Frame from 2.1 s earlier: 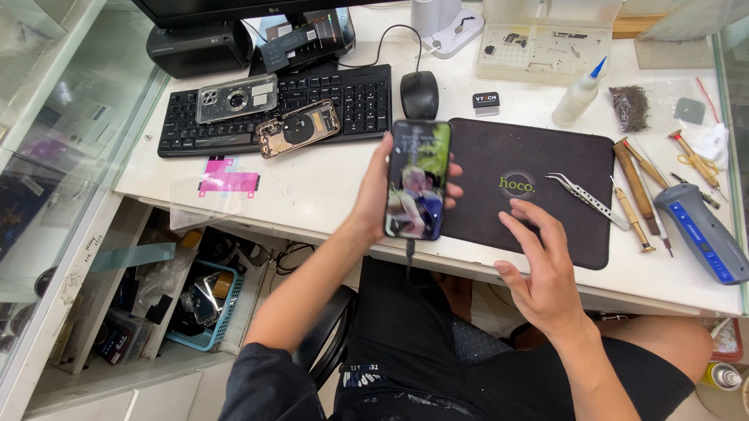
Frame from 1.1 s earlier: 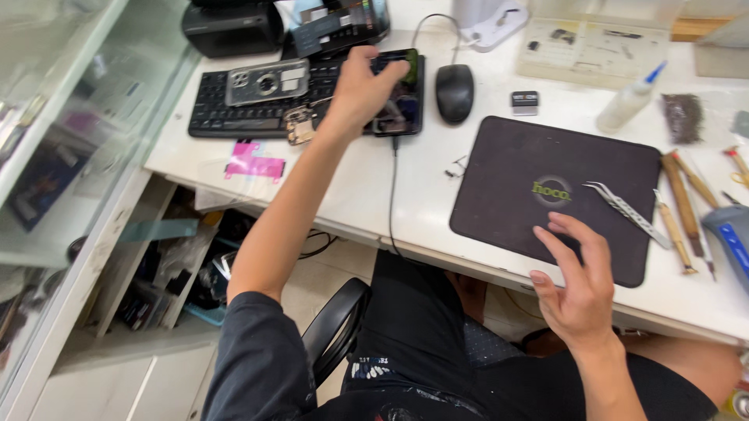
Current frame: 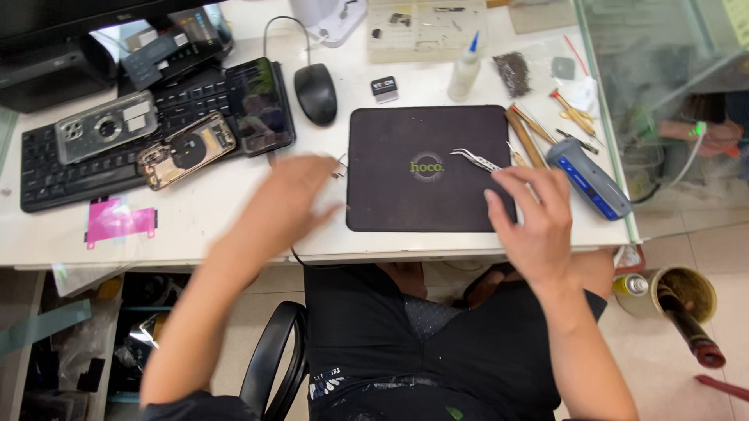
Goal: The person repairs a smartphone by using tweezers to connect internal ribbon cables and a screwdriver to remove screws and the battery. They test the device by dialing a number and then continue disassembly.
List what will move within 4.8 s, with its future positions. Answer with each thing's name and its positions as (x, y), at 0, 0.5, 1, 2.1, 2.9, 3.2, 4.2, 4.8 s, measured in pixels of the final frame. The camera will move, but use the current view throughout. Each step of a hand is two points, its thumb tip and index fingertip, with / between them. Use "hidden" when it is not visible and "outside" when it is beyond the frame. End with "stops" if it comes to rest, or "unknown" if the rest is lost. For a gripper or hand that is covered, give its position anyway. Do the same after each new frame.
silver-framed iPhone: hidden hidden hidden hidden (715, 165) (681, 272) (641, 315) (656, 343)
curved silver tweezers: (482, 163) (484, 157) hidden (517, 169) stops
white charging cable: hidden hidden hidden (667, 218) (686, 274) (642, 326) (604, 387) (641, 416)
left hand: (339, 206)/(338, 164) (480, 269)/(460, 198) (440, 243)/(450, 211) (464, 227)/(478, 216) (473, 233)/(486, 222) (523, 298)/(535, 289) (612, 249)/(692, 306) (635, 263)/(714, 337)
right hand: (489, 197)/(495, 176) (492, 175)/(493, 158) (486, 173)/(497, 153) unknown

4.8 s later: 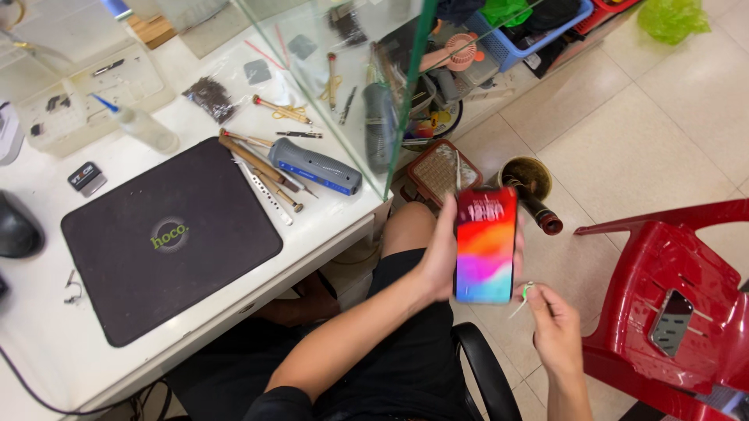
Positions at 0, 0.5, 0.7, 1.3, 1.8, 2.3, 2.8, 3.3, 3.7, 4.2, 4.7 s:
silver-framed iPhone: (486, 246) (356, 350) (331, 356) (309, 361) (318, 353) (282, 305) (248, 262) (216, 236) (236, 243) (236, 241) (246, 241)
white charging cable: (521, 302) (395, 194) (396, 185) (420, 179) (399, 200) hidden hidden hidden hidden hidden hidden
left hand: (441, 190)/(516, 216) (306, 297)/(391, 326) (276, 309)/(364, 326) (251, 318)/(340, 328) (259, 308)/(348, 320) (205, 282)/(295, 259) (168, 275)/(235, 220) (201, 260)/(173, 218) (248, 282)/(177, 230) stops
right hand: (527, 289)/(512, 291) (379, 133)/(371, 145) (352, 114)/(346, 112) (408, 131)/(395, 116) (348, 149)/(345, 139) (380, 137)/(385, 122) (431, 213)/(432, 179) (265, 268)/(194, 201) (286, 258)/(215, 221) (279, 254)/(209, 226) (278, 237)/(214, 210)

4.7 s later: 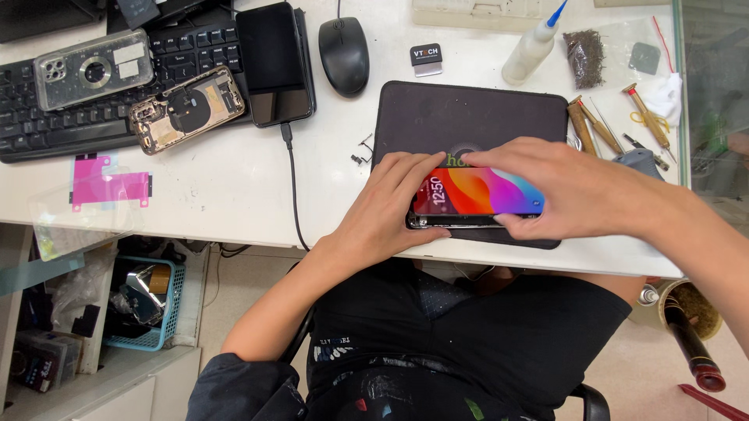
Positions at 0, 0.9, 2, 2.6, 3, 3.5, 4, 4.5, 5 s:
iPhone display panel: (477, 192) (491, 170) (494, 160) stops
left hand: (443, 238)/(443, 153) (446, 248)/(436, 138) (446, 248)/(450, 146) (452, 250)/(455, 147) stops
right hand: (502, 221)/(465, 154) (510, 173)/(497, 163) (470, 208)/(472, 201) (466, 200)/(468, 192) (464, 200)/(468, 194) (470, 197)/(473, 192) (491, 201)/(492, 193) (511, 208)/(490, 190) (481, 203)/(478, 188)

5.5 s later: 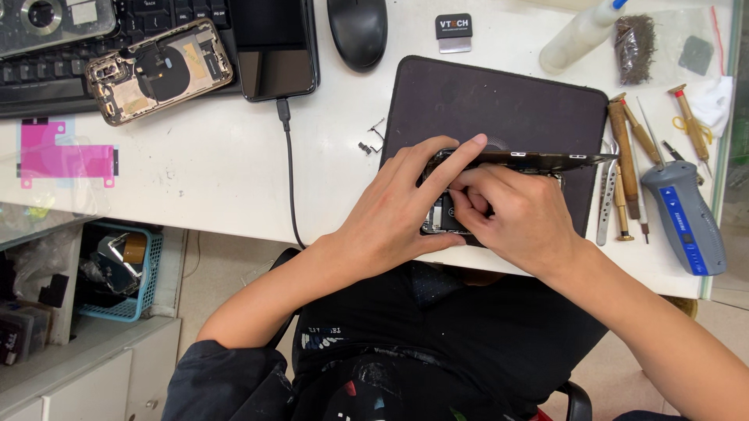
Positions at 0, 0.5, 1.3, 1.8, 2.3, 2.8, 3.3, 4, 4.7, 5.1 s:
silver-framed iPhone: (489, 205) (490, 204) (488, 199) (487, 201) (489, 199) (491, 198) (492, 198) (471, 189) (470, 185) (482, 187)
iPhone display panel: (525, 158) (525, 157) (523, 158) (523, 157) (523, 157) (523, 155) (523, 156) (507, 149) (509, 150) (525, 148)
left hand: (457, 248)/(480, 141) (457, 247)/(480, 140) (457, 246)/(478, 139) (456, 244)/(478, 139) (457, 247)/(478, 139) (457, 246)/(478, 138) (458, 245)/(480, 137) (433, 159)/(454, 112) (437, 153)/(450, 128) (448, 151)/(461, 125)
right hand: (458, 195)/(459, 186) (459, 195)/(463, 186) (456, 198)/(457, 178) (444, 196)/(449, 188) (447, 193)/(450, 182) (453, 189)/(455, 179) (573, 178)/(597, 157) (550, 156)/(551, 143) (491, 187)/(501, 181) (476, 178)/(478, 171)

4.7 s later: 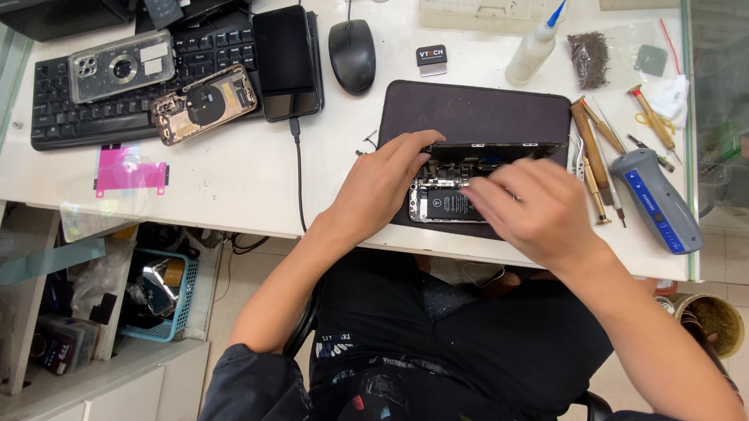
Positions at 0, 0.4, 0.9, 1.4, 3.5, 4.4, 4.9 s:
iPhone display panel: (491, 151) (503, 147) (506, 145) (505, 147) outside (69, 102) (69, 102)
left hand: (428, 158)/(437, 136) (437, 155)/(447, 132) (441, 154)/(451, 131) (440, 155)/(450, 130) outside/(4, 79) (39, 116)/outside (451, 236)/(427, 145)
right hand: (478, 185)/(486, 178) (468, 181)/(469, 174) (469, 183)/(473, 173) (484, 187)/(473, 178) (551, 122)/(552, 126) (536, 160)/(541, 141) (455, 189)/(455, 176)

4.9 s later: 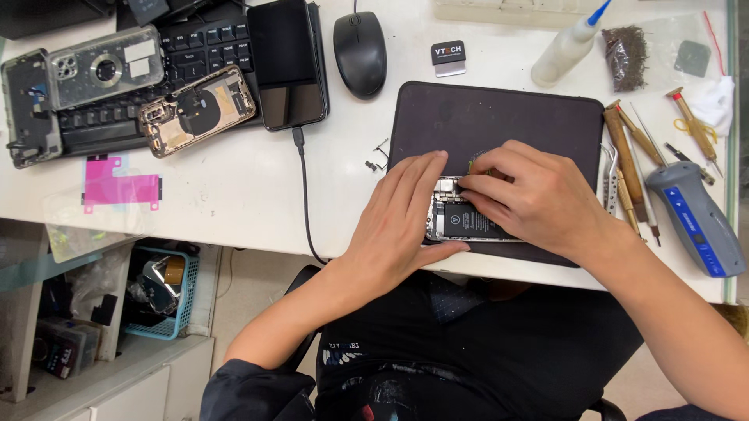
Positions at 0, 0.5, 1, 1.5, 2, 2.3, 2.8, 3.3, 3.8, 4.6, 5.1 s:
right hand: (470, 198)/(470, 184) (496, 207)/(473, 188) (478, 205)/(470, 188) (483, 204)/(470, 188) (467, 199)/(465, 186) (463, 197)/(463, 186) (461, 197)/(463, 186) (458, 200)/(465, 188) (461, 207)/(460, 194) (475, 200)/(466, 188) (477, 202)/(467, 189)

